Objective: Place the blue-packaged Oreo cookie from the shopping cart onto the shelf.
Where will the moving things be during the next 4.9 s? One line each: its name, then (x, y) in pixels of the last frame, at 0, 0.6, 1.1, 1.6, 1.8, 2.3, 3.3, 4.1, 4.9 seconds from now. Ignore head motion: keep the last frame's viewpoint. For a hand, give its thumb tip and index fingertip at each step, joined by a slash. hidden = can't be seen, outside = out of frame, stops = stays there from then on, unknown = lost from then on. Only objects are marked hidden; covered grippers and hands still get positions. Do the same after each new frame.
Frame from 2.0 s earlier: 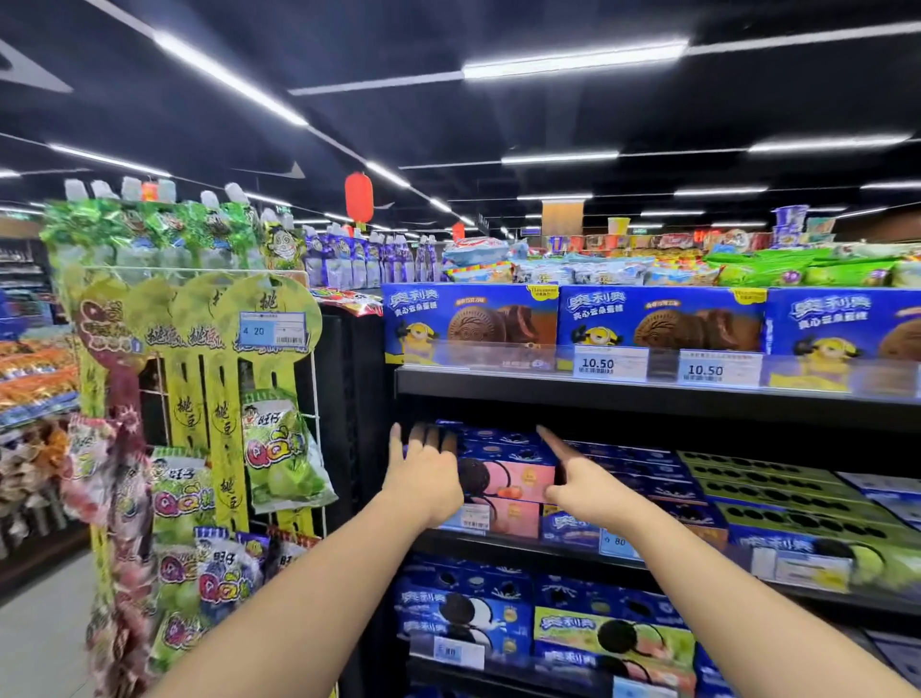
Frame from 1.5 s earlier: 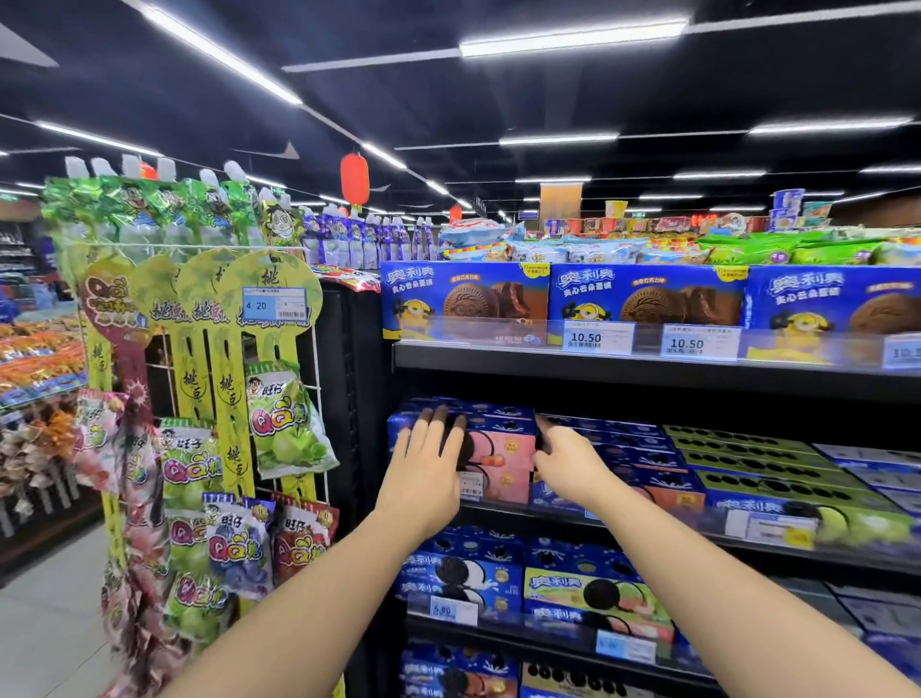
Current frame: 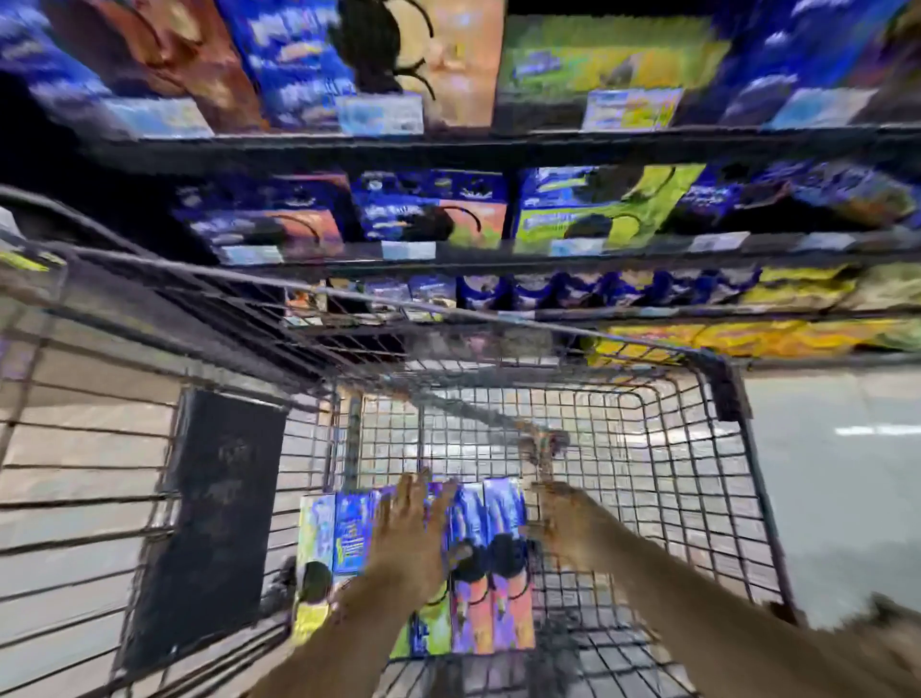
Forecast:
blue and pink Oreo box: (508, 561) (507, 560) (519, 561) outside hidden hidden hidden hidden hidden
left hand: (466, 539)/(444, 472) (463, 564)/(459, 485) (463, 537)/(453, 478) (907, 170)/(704, 195) unknown

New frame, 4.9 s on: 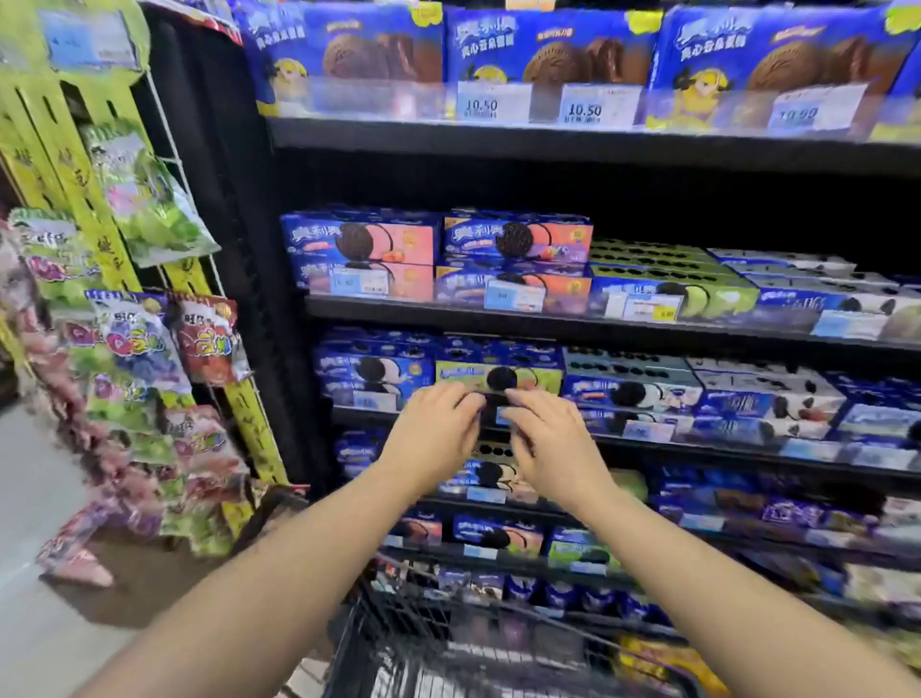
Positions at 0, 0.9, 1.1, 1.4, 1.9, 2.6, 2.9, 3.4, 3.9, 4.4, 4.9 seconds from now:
blue and pink Oreo box: outside outside outside outside outside outside outside (607, 455) (582, 268) (545, 247) (521, 244)
left hand: (474, 415)/(474, 405) outside outside outside outside outside (561, 618)/(546, 589) (538, 396)/(520, 398) (512, 263)/(499, 253) (497, 251)/(469, 222) (465, 263)/(471, 227)
right hand: (517, 432)/(507, 417) outside outside outside outside outside outside/(548, 646) (634, 472)/(617, 450) (643, 303)/(630, 287) (596, 257)/(614, 271) (577, 260)/(584, 256)

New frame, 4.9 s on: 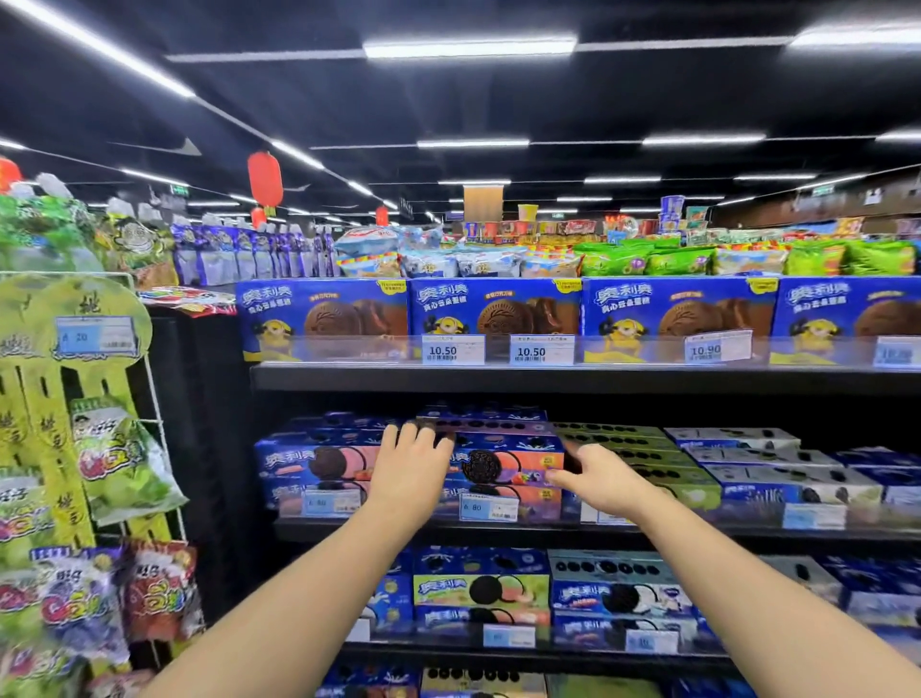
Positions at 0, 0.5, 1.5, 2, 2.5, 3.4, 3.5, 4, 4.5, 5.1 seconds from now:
left hand: (437, 478)/(441, 441) (459, 516)/(462, 482) outside outside outside outside outside outside outside (691, 651)/(590, 627)
right hand: (544, 471)/(551, 460) (567, 483)/(571, 465) outside outside outside outside outside outside outside outside

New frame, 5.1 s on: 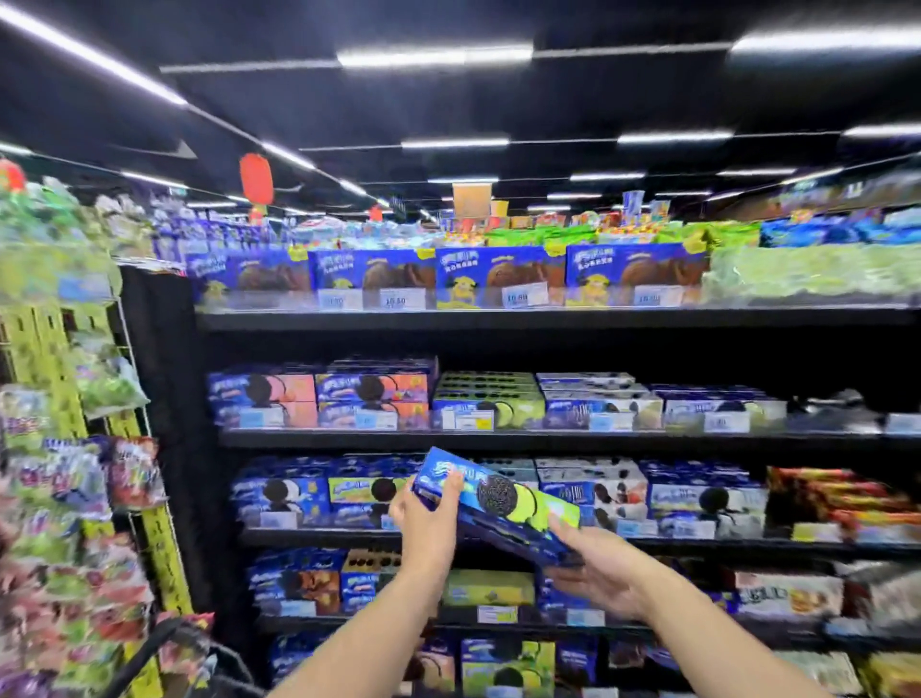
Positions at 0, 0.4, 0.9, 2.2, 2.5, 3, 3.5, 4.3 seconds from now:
blue and green Oreo box: (499, 502) (510, 418) (521, 384) (498, 379) (495, 379) (486, 376) stops
left hand: (454, 471)/(414, 476) (468, 416)/(456, 403) (486, 382)/(467, 352) (496, 394)/(485, 387) (494, 388)/(483, 383) (488, 388)/(481, 381) (472, 435)/(471, 433) outside
right hand: (544, 520)/(538, 541) (555, 422)/(565, 417) (557, 383)/(562, 384) (528, 384)/(523, 375) (531, 380)/(544, 352) (533, 386)/(530, 369) (508, 440)/(504, 428) outside

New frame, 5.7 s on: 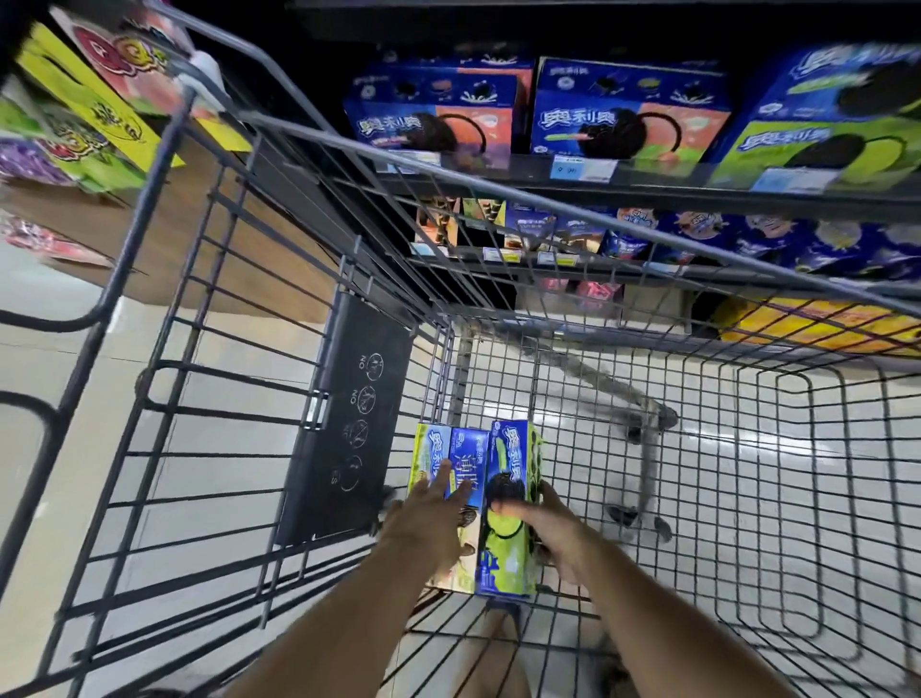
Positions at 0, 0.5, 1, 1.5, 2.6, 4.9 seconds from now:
blue and green Oreo box: (508, 507) outside hidden hidden hidden hidden
left hand: (450, 543)/(467, 474) (813, 287)/(665, 280) unknown
right hand: (485, 508)/(511, 485) (899, 549)/(779, 488) unknown

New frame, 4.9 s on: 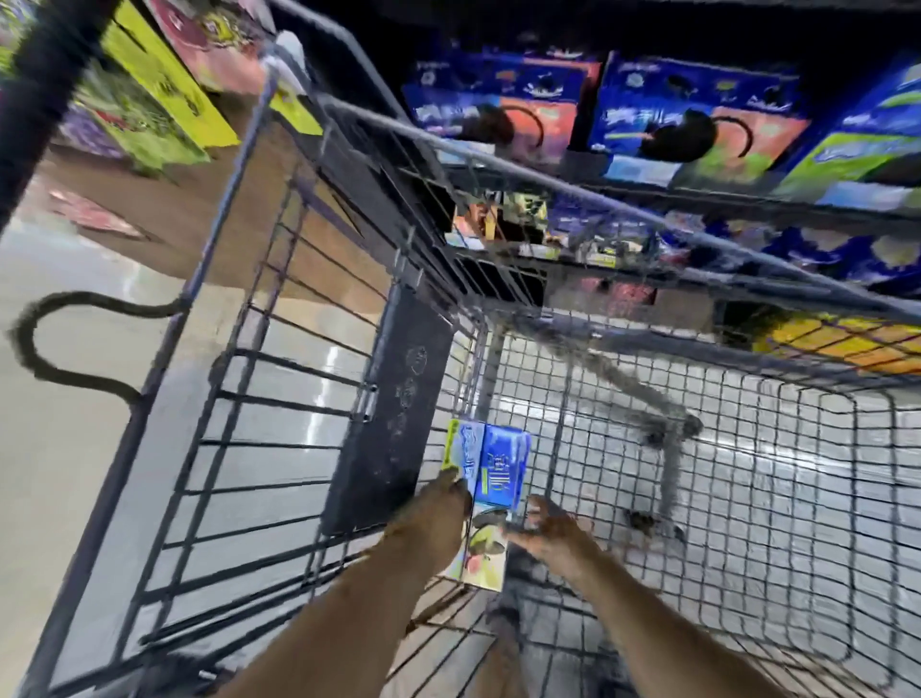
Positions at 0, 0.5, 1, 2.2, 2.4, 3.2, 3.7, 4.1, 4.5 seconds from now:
blue and white Oreo Thins box: (494, 507) (493, 503) (671, 502) hidden hidden hidden hidden hidden hidden
right hand: (503, 531)/(524, 508) (480, 525)/(498, 505) (667, 532)/(664, 467) unknown

